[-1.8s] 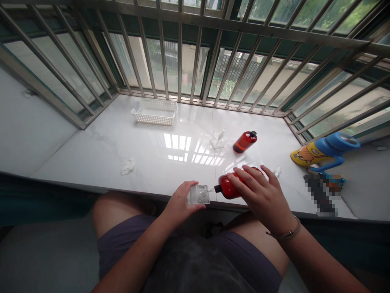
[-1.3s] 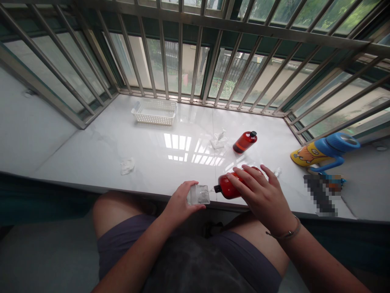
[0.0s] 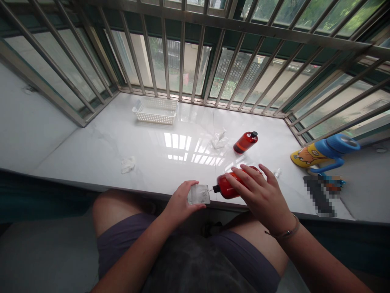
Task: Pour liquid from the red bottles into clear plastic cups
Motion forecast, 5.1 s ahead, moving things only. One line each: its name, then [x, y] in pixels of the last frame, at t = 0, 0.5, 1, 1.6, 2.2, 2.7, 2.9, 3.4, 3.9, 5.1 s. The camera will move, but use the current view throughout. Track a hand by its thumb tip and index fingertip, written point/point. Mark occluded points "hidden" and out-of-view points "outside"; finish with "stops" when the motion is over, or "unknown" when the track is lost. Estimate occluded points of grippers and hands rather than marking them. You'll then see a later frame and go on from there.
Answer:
red bottle with white label: [236, 183] [235, 184] [226, 188] [234, 190] [225, 187] [225, 183] stops
clear square plastic container: [199, 195] [199, 195] [199, 194] [192, 169] [188, 167] [185, 174] stops
white pump top: [278, 173] [278, 173] [278, 173] [278, 173] [278, 173] [278, 173] [278, 173] [278, 170] hidden [188, 172]
left hand: [204, 206]/[199, 184] [204, 206]/[199, 184] [204, 206]/[198, 184] [196, 181]/[184, 158] [194, 177]/[183, 160] [191, 181]/[182, 165] [190, 181]/[182, 165] [186, 183]/[177, 163] [186, 182]/[180, 163] [189, 183]/[183, 168]
right hand: [243, 185]/[226, 177] [241, 185]/[225, 177] [232, 190]/[221, 178] [223, 196]/[235, 180] [216, 192]/[228, 177] [247, 189]/[247, 182] [265, 184]/[264, 183] [271, 166]/[282, 168] unknown

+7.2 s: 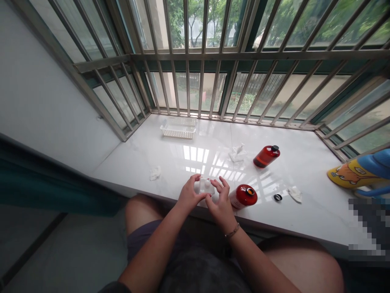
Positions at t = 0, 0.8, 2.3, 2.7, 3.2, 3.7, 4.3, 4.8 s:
clear square plastic container: [207, 188] [205, 187] [237, 165] stops
white pump top: [208, 185] [207, 183] [240, 162] stops
black bottle cap: [278, 198] [278, 198] [278, 196] [272, 192] [255, 191] [253, 190] stops
left hand: [209, 195]/[201, 177] [205, 192]/[201, 178] [242, 171]/[229, 157] [228, 176]/[222, 175] [255, 208]/[245, 179] [254, 207]/[247, 182] stops
right hand: [208, 194]/[219, 178] [209, 186]/[214, 181] [279, 201]/[284, 196] [271, 194]/[277, 188] [260, 197]/[258, 180] [254, 195]/[257, 181] [252, 194]/[258, 185] [253, 199]/[267, 189]

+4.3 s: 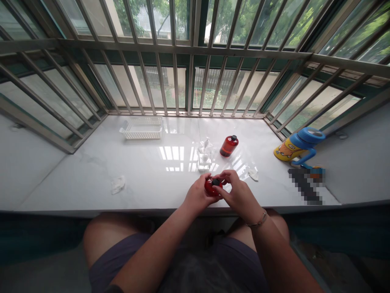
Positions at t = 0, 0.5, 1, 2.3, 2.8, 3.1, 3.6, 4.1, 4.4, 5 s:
red bottle with white label: [212, 187] [212, 187] [212, 187] [235, 159] stops
black bottle cap: [216, 182] [215, 183] [215, 183] [244, 151] stops
left hand: [220, 198]/[212, 175] [219, 198]/[211, 175] [220, 197]/[212, 175] [166, 207]/[166, 211] [134, 207]/[131, 206] [117, 193]/[116, 190] [121, 188]/[120, 186] [125, 185]/[120, 185] [140, 188]/[136, 187] [174, 164]/[174, 159]
right hand: [216, 186]/[220, 176] [216, 191]/[227, 178] [219, 189]/[226, 180] [240, 153]/[250, 146] [258, 171]/[264, 168] [255, 181]/[261, 179] [256, 179]/[261, 175] [249, 175]/[252, 171] [207, 171]/[218, 159] [207, 166]/[216, 153]

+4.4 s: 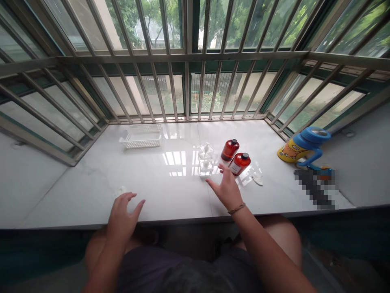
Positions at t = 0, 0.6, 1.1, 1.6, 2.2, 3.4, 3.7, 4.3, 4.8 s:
red bottle with orange label: [230, 150] [230, 150] [230, 150] [228, 149] [224, 142] [199, 195] stops
clear square plastic container: [206, 168] [211, 167] [213, 170] stops
clear plastic container with white pump: [206, 153] [206, 153] [205, 153] [185, 158] [145, 203] [152, 197] stops
white pump top: [207, 164] [212, 163] [214, 166] stops
left hand: [141, 199]/[136, 199] [175, 173]/[174, 168] [209, 156]/[200, 143] [189, 164]/[181, 151] [149, 204]/[139, 192] [206, 195]/[196, 178] [209, 198]/[196, 178] stops
right hand: [209, 179]/[220, 165] [209, 172]/[217, 158] [235, 146]/[236, 141] [230, 142]/[229, 137] [228, 135]/[228, 135] [198, 192]/[195, 189] [201, 193]/[200, 184] [199, 200]/[204, 181] [197, 199]/[206, 181]

